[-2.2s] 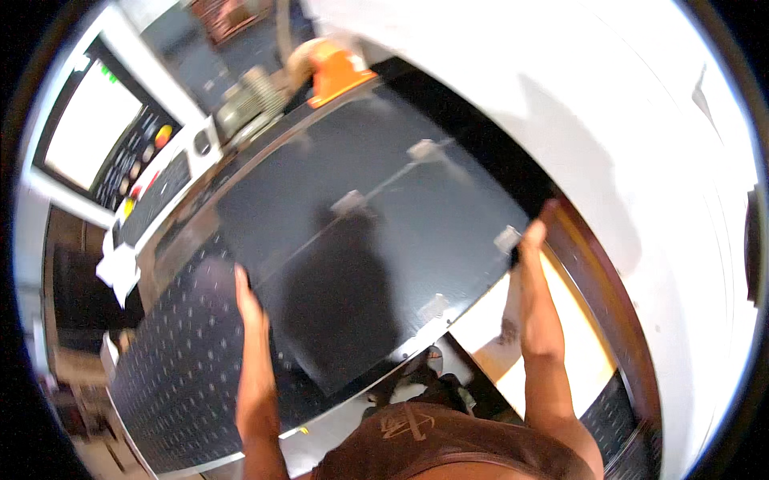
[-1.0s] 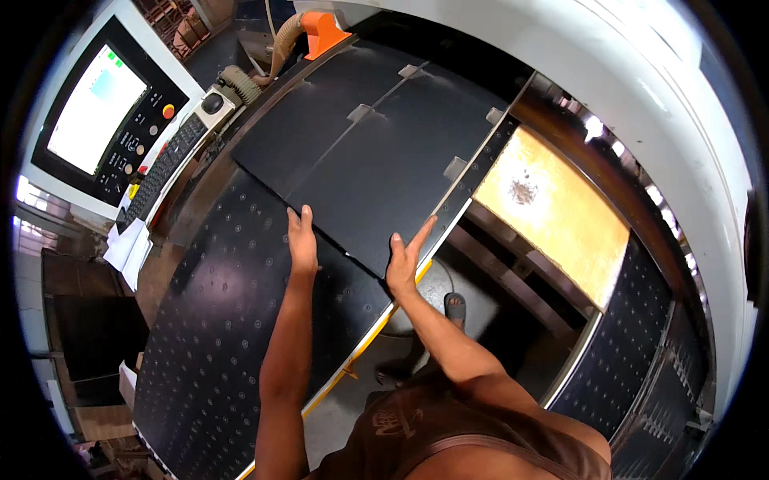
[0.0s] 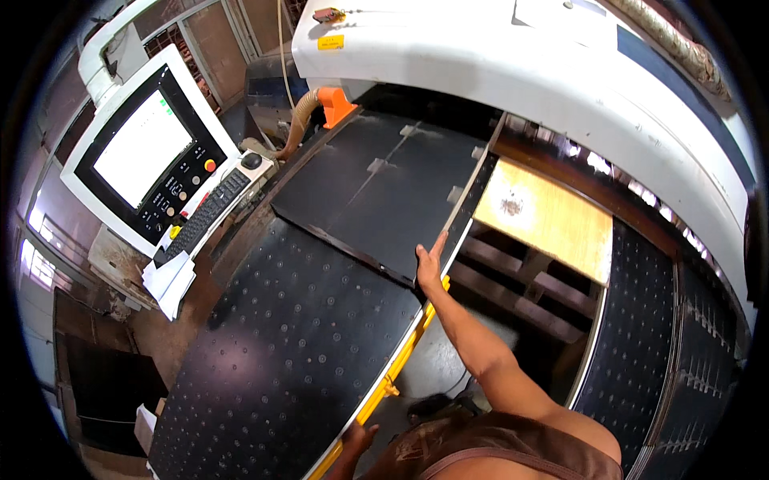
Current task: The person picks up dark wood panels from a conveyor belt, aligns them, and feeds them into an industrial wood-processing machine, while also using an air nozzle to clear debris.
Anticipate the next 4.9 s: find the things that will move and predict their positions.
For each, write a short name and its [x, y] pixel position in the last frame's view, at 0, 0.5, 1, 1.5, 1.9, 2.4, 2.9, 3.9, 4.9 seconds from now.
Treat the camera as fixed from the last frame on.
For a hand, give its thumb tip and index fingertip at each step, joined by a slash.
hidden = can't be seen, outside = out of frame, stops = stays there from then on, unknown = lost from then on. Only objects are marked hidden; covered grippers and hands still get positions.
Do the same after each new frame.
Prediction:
long dark panel stack: [411, 202] [411, 201] [409, 199] [419, 182] [453, 138] hidden hidden hidden hidden
long dark panel stack: [339, 166] [340, 169] [344, 164] [358, 149] [385, 117] hidden hidden hidden hidden
yellow air nozzle with hose: [390, 388] [390, 388] [390, 388] [390, 388] hidden hidden hidden [436, 375] [460, 459]
left hand: [378, 424]/[360, 410] [338, 338]/[314, 320] [343, 341]/[320, 323] [363, 312]/[337, 291] [387, 234]/[366, 216] [391, 240]/[369, 220] [392, 236]/[366, 222] [285, 376]/[267, 359] [292, 415]/[270, 400]
right hand: [421, 246]/[445, 232] [413, 253]/[441, 240] [400, 275]/[431, 262] [415, 249]/[446, 235] [463, 177]/[483, 167] [498, 125]/[502, 124] [501, 111]/[505, 112] [437, 371]/[432, 372] [472, 450]/[468, 452]

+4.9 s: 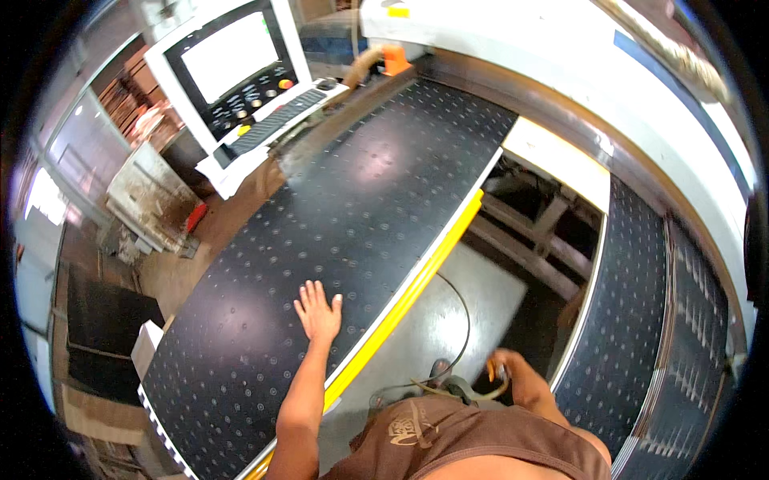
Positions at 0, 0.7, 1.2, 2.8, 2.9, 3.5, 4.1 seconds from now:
yellow air nozzle with hose: [494, 367] [473, 246] [489, 216] [491, 344] [491, 346] [527, 312] [494, 133]
left hand: [344, 294]/[322, 278] [330, 311]/[311, 293] [271, 367]/[249, 368] [276, 346]/[252, 344] [276, 348]/[252, 346] [297, 344]/[274, 333] [336, 304]/[313, 291]
right hand: [500, 368]/[495, 372] [479, 252]/[483, 263] [470, 226]/[466, 233] [480, 304]/[482, 317] [478, 312]/[480, 325] [525, 302]/[521, 311] [476, 134]/[475, 150]

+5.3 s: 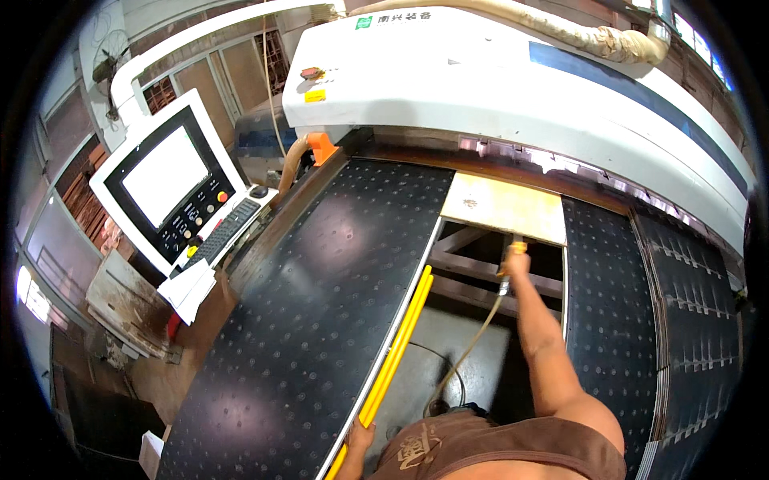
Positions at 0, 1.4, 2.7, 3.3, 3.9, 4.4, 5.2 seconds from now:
narrow dark offcut stack: hidden hidden [370, 168] [373, 194] [380, 374] outside hidden
narrow dark offcut stack: hidden [424, 173] hidden [381, 179] [388, 347] hidden hidden
left hand: [375, 423]/[353, 412] [397, 246]/[379, 237] [383, 170]/[366, 177] [384, 203]/[367, 208] [401, 391]/[398, 388] outside unknown
right hand: [506, 246]/[504, 259] [443, 162]/[447, 166] [397, 166]/[402, 163] [392, 191]/[394, 192] [405, 358]/[397, 359] unknown

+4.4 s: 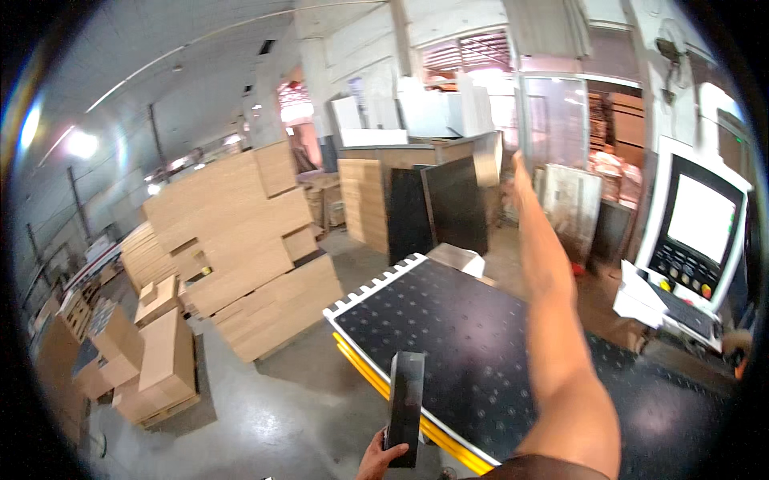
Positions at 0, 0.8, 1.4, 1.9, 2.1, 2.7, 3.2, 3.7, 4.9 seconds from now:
narrow dark offcut stack: [405, 408] [378, 102] hidden hidden hidden hidden hidden hidden hidden
left hand: [403, 450]/[396, 429] [430, 142]/[423, 141] [514, 437]/[527, 410] [581, 453]/[592, 428] [589, 460]/[600, 437] unknown
right hand: [512, 165]/[503, 188] [513, 431]/[517, 426] outside outside unknown

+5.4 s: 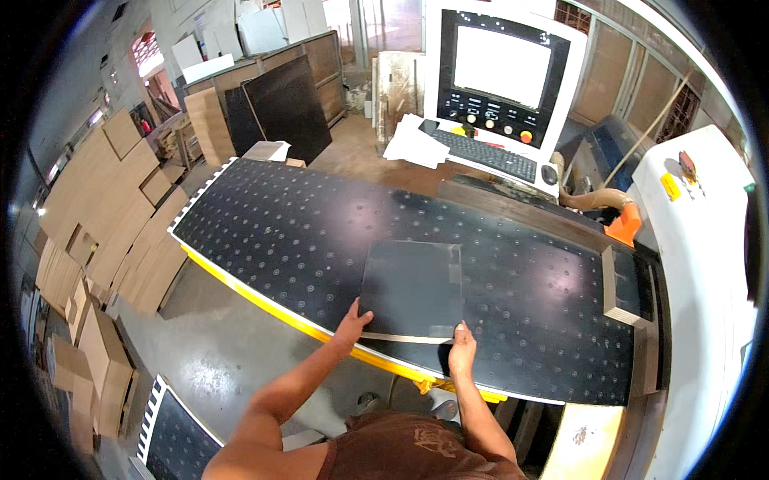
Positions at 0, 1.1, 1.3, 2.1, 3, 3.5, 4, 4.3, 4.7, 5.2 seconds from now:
square dark panel stack: [412, 289] [385, 289] [385, 289] [385, 289] [385, 289] [380, 332] [378, 328] [347, 326] [306, 285] [262, 266]
square dark panel stack: hidden [620, 287] [605, 300] [488, 378] [386, 280] [395, 279] [395, 275] [370, 277] [309, 270] [265, 258]
left hand: [373, 312]/[361, 299] [590, 304]/[577, 296] [562, 316]/[551, 305] [438, 393]/[430, 384] [316, 294]/[323, 296] [335, 317]/[331, 307] [336, 315]/[330, 306] [311, 312]/[310, 303] [265, 252]/[281, 264] [243, 237]/[262, 250]
right hand: [461, 326]/[460, 323] [630, 331]/[626, 336] [611, 347]/[608, 350] [520, 423]/[514, 414] [450, 315]/[458, 317] [424, 352]/[438, 347] [426, 350]/[447, 353] [394, 353]/[412, 357] [362, 300]/[367, 296] [314, 270]/[306, 273]

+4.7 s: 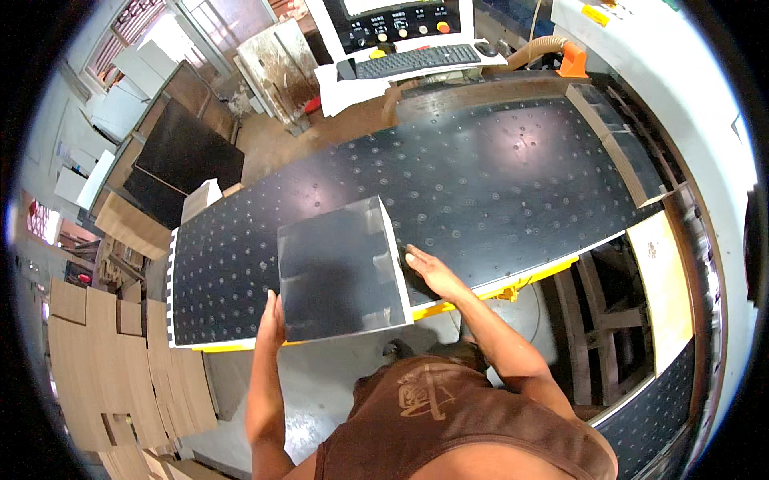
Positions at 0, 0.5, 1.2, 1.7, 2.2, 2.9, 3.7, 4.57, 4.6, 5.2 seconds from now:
yellow air nozzle with hose: [507, 293] [507, 293] [491, 291] [602, 321] [614, 277] [542, 292] [534, 279] hidden hidden hidden
square dark panel stack: [348, 288] [288, 306] [297, 290] stops
square dark panel stack: [341, 271] [286, 296] [292, 287] stops
square dark panel stack: [637, 170] [637, 170] [637, 170] [637, 170] [637, 170] [637, 170] [637, 170] [563, 212] [551, 222] [346, 328]
left hand: [277, 291]/[298, 290] [240, 295]/[266, 293] [346, 299]/[335, 259] [482, 277]/[478, 232] [482, 273]/[480, 228] [477, 271]/[475, 233] [568, 215]/[550, 190] [507, 272]/[487, 264] [496, 279]/[477, 270] [384, 363]/[366, 343]
right hand: [409, 260]/[405, 254] [342, 269]/[330, 278] [487, 298]/[493, 294] [607, 316]/[597, 315] [603, 260]/[600, 273] [545, 290]/[544, 295] [665, 192]/[659, 197] [586, 256]/[582, 254] [579, 261]/[575, 260] [499, 313]/[488, 302]

